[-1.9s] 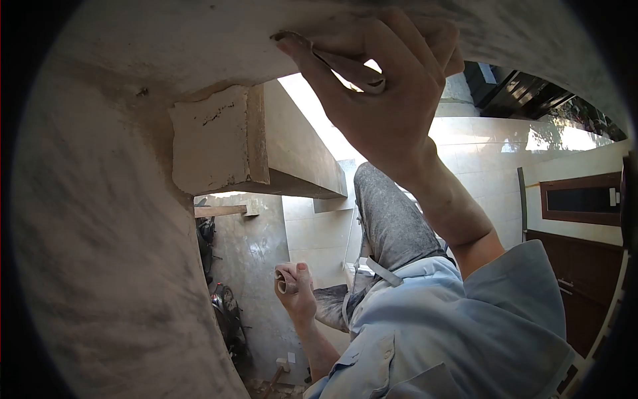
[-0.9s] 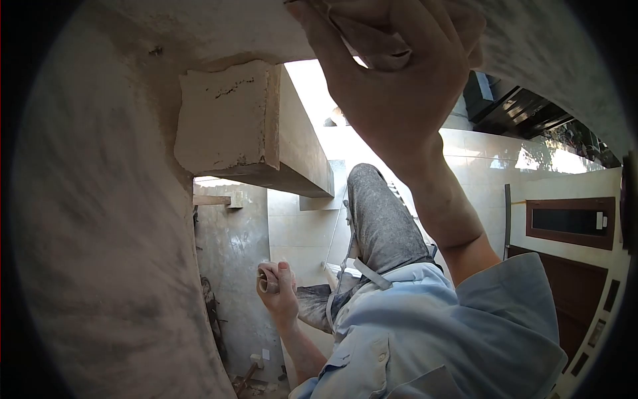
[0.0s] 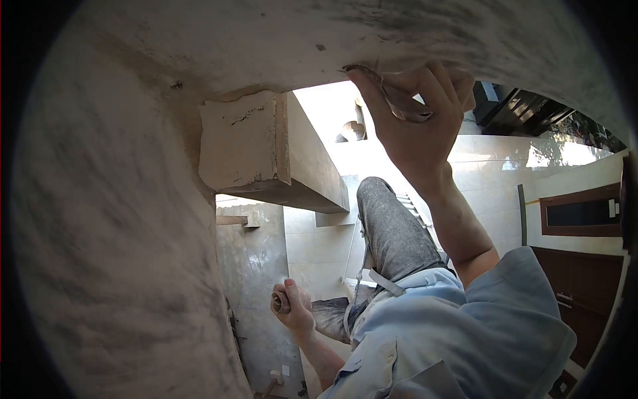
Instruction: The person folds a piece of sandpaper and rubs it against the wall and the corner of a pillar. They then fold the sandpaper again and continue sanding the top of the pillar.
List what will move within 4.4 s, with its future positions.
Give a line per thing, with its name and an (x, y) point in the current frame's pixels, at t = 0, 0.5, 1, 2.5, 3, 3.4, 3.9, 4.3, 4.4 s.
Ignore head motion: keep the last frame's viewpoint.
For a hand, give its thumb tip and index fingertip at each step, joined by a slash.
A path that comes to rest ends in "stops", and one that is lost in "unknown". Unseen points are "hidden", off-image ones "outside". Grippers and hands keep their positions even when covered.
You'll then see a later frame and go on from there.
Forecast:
folded brown sandpaper: (399, 98) (384, 77) (396, 101) (400, 100) (359, 83) (343, 100) (370, 113) (359, 106) (330, 108)
folded reddish-brown sandpaper: (280, 301) (276, 308) (276, 318) (282, 313) (292, 310) (299, 312) (300, 319) stops
left hand: (286, 278)/(291, 301) (270, 287)/(287, 310) (267, 298)/(287, 315) (279, 293)/(294, 316) (291, 288)/(303, 309) (300, 291)/(311, 313) (300, 295)/(311, 316) (307, 295)/(320, 314) (305, 296)/(317, 314)
right hand: (345, 79)/(367, 82) (336, 56)/(367, 67) (346, 81)/(374, 88) (347, 73)/(373, 82) (309, 56)/(339, 73) (309, 78)/(332, 93) (334, 93)/(355, 94) (322, 87)/(329, 88) (297, 94)/(310, 104)

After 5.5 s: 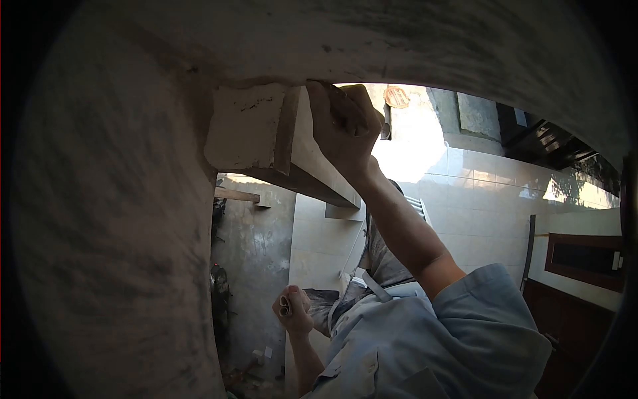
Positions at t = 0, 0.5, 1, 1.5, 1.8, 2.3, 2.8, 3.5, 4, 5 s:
folded brown sandpaper: (343, 108) (357, 107) (352, 108) (368, 106) (356, 108) (375, 109) (381, 115) (349, 244) (349, 237) (345, 242)
folded reddish-brown sandpaper: (284, 305) (283, 308) (288, 307) (286, 309) (287, 308) (285, 309) (286, 306) (324, 254) (325, 250) (330, 265)
left hand: (289, 285)/(299, 306) (287, 286)/(294, 308) (293, 288)/(298, 310) (291, 288)/(301, 309) (291, 286)/(299, 308) (289, 288)/(299, 309) (292, 286)/(300, 304) (316, 239)/(322, 229) (324, 250)/(321, 240) (331, 265)/(332, 254)
right hand: (309, 93)/(319, 99) (326, 85)/(341, 94) (323, 87)/(339, 100) (338, 80)/(352, 99) (333, 86)/(344, 96) (343, 83)/(348, 85) (350, 96)/(353, 105) (339, 257)/(337, 246) (337, 247)/(338, 240) (333, 253)/(345, 248)

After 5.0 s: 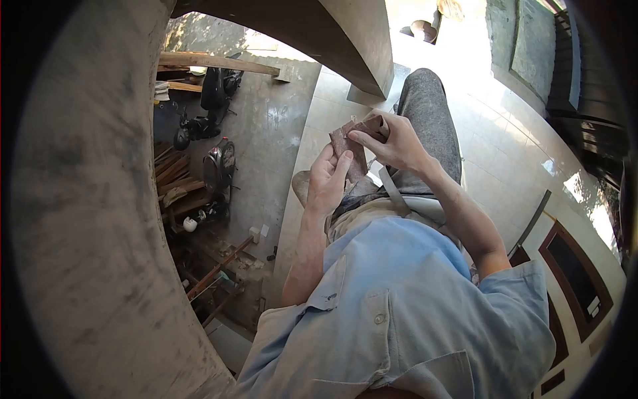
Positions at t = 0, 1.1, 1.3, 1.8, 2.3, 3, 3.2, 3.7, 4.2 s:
folded brown sandpaper: (374, 126) (384, 117) (388, 117) (393, 114) (383, 123) (388, 123) (374, 129) (373, 129) (384, 131)
folded reddish-brown sandpaper: (348, 151) (354, 152) (354, 153) (348, 153) (347, 149) (337, 144) (345, 143) (341, 137) (350, 137)
left hand: (349, 151)/(352, 137) (355, 156)/(357, 142) (355, 157)/(358, 143) (348, 152)/(350, 139) (344, 148)/(348, 134) (330, 144)/(332, 130) (340, 145)/(344, 129) (338, 139)/(342, 125) (349, 140)/(354, 124)
right hand: (355, 135)/(371, 134) (361, 122)/(373, 113) (368, 121)/(382, 115) (371, 117)/(381, 113) (365, 126)/(383, 130) (368, 127)/(385, 132) (352, 132)/(371, 134) (351, 131)/(373, 133) (361, 131)/(382, 136)

